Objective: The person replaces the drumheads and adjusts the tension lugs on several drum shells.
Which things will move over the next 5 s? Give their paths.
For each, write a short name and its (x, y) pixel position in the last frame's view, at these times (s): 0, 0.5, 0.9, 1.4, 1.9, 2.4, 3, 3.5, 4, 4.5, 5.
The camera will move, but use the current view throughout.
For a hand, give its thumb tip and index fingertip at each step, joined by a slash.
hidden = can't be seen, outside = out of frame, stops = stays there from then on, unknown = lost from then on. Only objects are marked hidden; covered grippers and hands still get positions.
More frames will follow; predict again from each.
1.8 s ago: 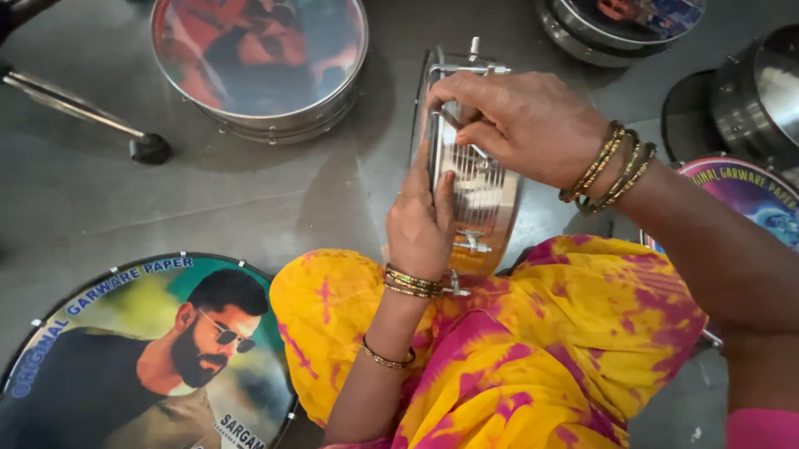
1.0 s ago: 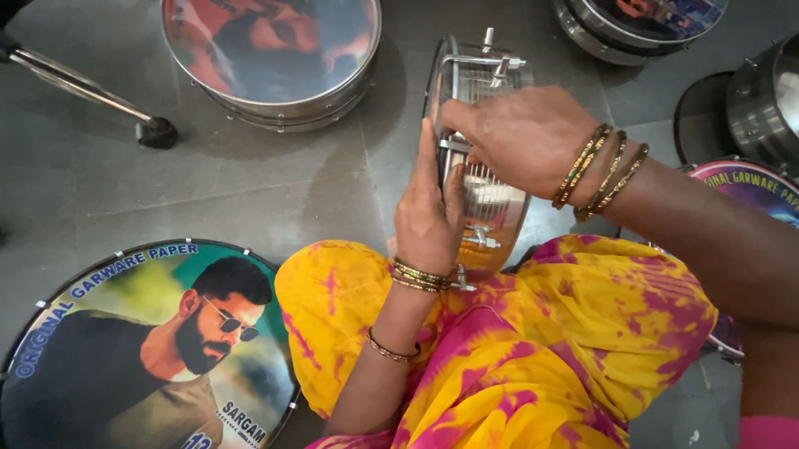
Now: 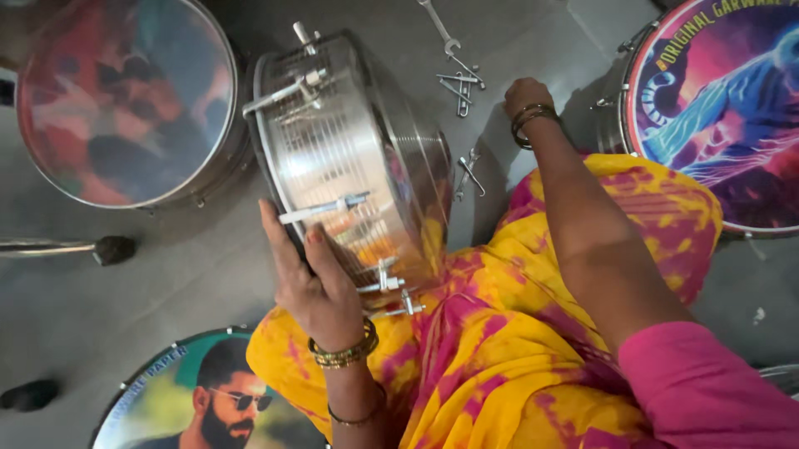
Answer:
steel drum with ribbed tapered shell: (350, 175) (362, 164) (368, 181) (353, 200) (333, 206) (331, 199) stops
metal tension hook bolt: (325, 208) (332, 210) (343, 204) (324, 207) (317, 213) (325, 208) (328, 206) stops
small steel nut: hidden hidden hidden (486, 101) (408, 182) (382, 184) stops
left hand: (306, 230)/(259, 203) (314, 230)/(269, 202) (324, 227)/(275, 198) (308, 230)/(261, 203) (302, 237)/(256, 210) (308, 232)/(255, 205) (311, 230)/(258, 204) stops
right hand: (512, 95)/(514, 95) (488, 84)/(481, 79) (503, 107)/(503, 103) (494, 106)/(489, 92) (417, 184)/(405, 166) (382, 191)/(380, 171) (382, 191)/(379, 170) (382, 191)/(380, 171) (377, 186)/(377, 170) (375, 198)/(377, 170) (376, 193)/(377, 168)

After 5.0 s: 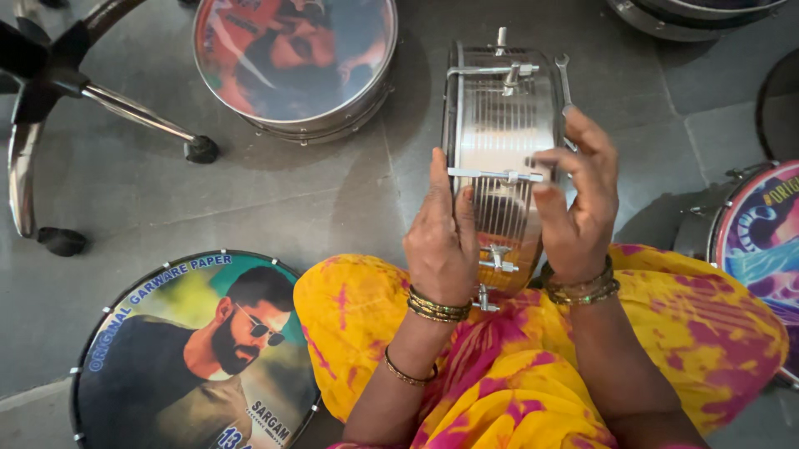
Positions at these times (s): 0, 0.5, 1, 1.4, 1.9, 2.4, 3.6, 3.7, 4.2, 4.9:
steel drum with ribbed tapered shell: (502, 168) (505, 168) (489, 168) stops
small steel nut: (538, 177) (533, 176) (523, 175) (516, 168) (525, 164) (548, 161) (528, 173) (527, 175) (529, 181) (532, 169)
left hand: (466, 190)/(432, 148) (467, 191)/(434, 148) (463, 189)/(427, 147) (466, 188)/(437, 154) (475, 187)/(438, 169) (478, 185)/(445, 167) stops
right hand: (533, 184)/(538, 164) (533, 181)/(540, 167) (522, 179)/(535, 168) (517, 164)/(532, 156) (533, 163)/(541, 159) (585, 182)/(560, 172) (565, 202)/(548, 162) (567, 206)/(550, 156) (554, 199)/(549, 160) (529, 176)/(540, 172)

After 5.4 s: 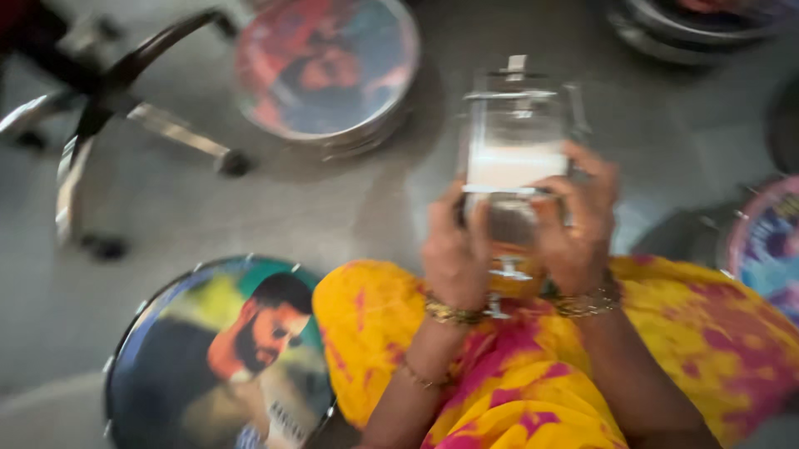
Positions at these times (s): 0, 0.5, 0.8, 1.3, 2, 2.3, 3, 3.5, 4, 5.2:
steel drum with ribbed tapered shell: (514, 181) (513, 161) (513, 157) (522, 162) (507, 183) (536, 189) (507, 176) (511, 168) (542, 169) (500, 150)
metal tension hook bolt: (502, 190) (489, 193) (486, 184) (492, 184) (481, 198) (508, 207) (461, 214) (469, 201) (520, 188) (498, 188)
small steel nut: (539, 192) (529, 197) (530, 186) (521, 192) (510, 199) (538, 211) (487, 223) (493, 207) (551, 192) (533, 192)
left hand: (483, 207)/(459, 183) (476, 205)/(449, 191) (473, 198)/(450, 185) (480, 195)/(458, 181) (466, 211)/(442, 194) (480, 220)/(460, 195) (449, 221)/(424, 203) (459, 212)/(434, 191) (493, 200)/(471, 178) (479, 208)/(457, 186)
right hand: (534, 197)/(541, 190) (524, 202)/(535, 189) (526, 200)/(538, 183) (523, 199)/(533, 180) (642, 90)/(650, 81) (680, 108)/(687, 105) (787, 134)/outside outside (704, 149)/(717, 131) (530, 195)/(537, 185)

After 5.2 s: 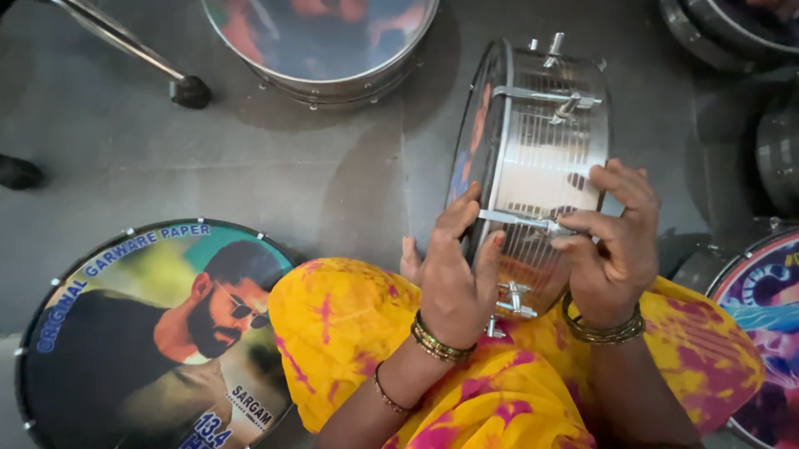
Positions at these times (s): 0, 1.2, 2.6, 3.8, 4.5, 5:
steel drum with ribbed tapered shell: (531, 175) (549, 200) (519, 195) (571, 230) (564, 210) (571, 217)
metal tension hook bolt: (521, 221) (503, 272) (505, 298) (551, 313) (548, 312) (555, 311)
small steel nut: (558, 228) (536, 279) (538, 301) (573, 316) (566, 315) (574, 313)
left hand: (492, 238)/(471, 210) (478, 284)/(454, 258) (498, 345)/(479, 285) (519, 262)/(494, 214) (510, 262)/(477, 205) (514, 262)/(492, 210)
right hand: (554, 229)/(566, 222) (549, 173)/(532, 177) (525, 127)/(506, 126) (568, 272)/(570, 267) (596, 170)/(592, 166) (619, 142)/(635, 119)

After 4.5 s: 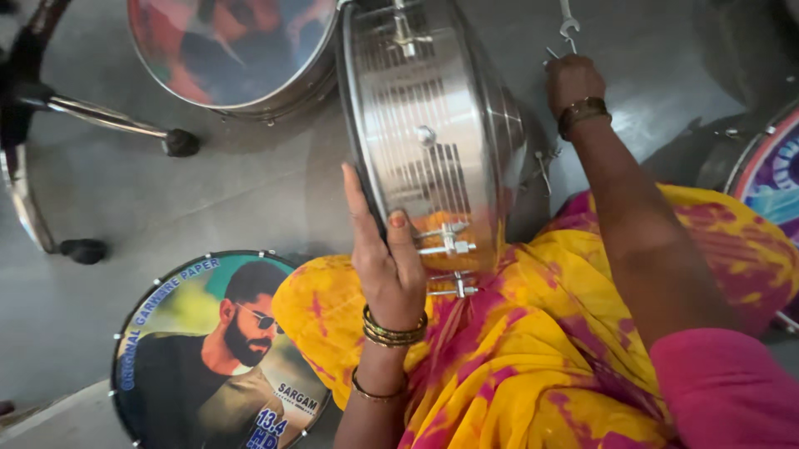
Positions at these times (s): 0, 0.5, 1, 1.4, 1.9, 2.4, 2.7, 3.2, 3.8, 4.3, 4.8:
steel drum with ribbed tapered shell: (431, 143) (419, 150) (391, 184) (374, 197) (358, 200) (373, 179) (397, 172) (426, 149) (433, 168) (404, 176) (405, 170)
metal tension hook bolt: (443, 249) (435, 248) (425, 259) (416, 262) (412, 261) (415, 258) (433, 262) (454, 258) (462, 265) (447, 270) (448, 268)
small steel nut: (462, 247) (453, 245) (440, 259) (432, 263) (426, 262) (428, 259) (441, 260) (465, 257) (471, 263) (456, 269) (456, 268)
metal tension hook bolt: hidden (555, 59) (375, 126) (332, 142) (358, 143) (357, 159) (376, 159) (397, 157) (408, 162) (398, 165) (399, 161)
small steel nut: hidden hidden hidden hidden hidden hidden hidden hidden (553, 63) (450, 146) (457, 138)
left hand: (392, 212)/(341, 167) (387, 212)/(340, 169) (383, 218)/(324, 170) (377, 220)/(318, 180) (376, 219)/(309, 181) (376, 217)/(304, 177) (386, 228)/(336, 162) (397, 231)/(359, 160) (406, 235)/(367, 164) (403, 239)/(352, 170) (407, 237)/(357, 166)
right hand: (559, 75)/(555, 72) (561, 38)/(573, 4) (371, 110)/(316, 60) (340, 149)/(283, 120) (372, 154)/(348, 126) (446, 42)/(464, 19) (580, 39)/(584, 32) (584, 124)/(582, 117) (556, 78)/(557, 63) (452, 152)/(447, 130) (463, 146)/(458, 130)

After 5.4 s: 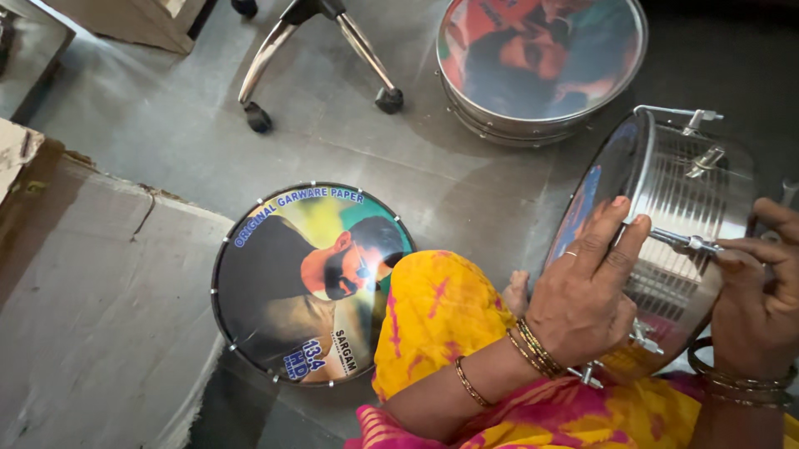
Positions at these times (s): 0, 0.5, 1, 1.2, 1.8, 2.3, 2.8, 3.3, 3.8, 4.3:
steel drum with ribbed tapered shell: (655, 243) (651, 231) (658, 228) (656, 232) (652, 225) (654, 215) (656, 222) (646, 233) (647, 232) (643, 239)
right hand: (725, 245)/(725, 248) (721, 250)/(735, 235) (727, 249)/(736, 238) (722, 252)/(728, 245) (716, 249)/(728, 231) (717, 252)/(721, 233) (728, 261)/(729, 236) (722, 270)/(737, 242) (732, 248)/(721, 234) (730, 268)/(730, 237)

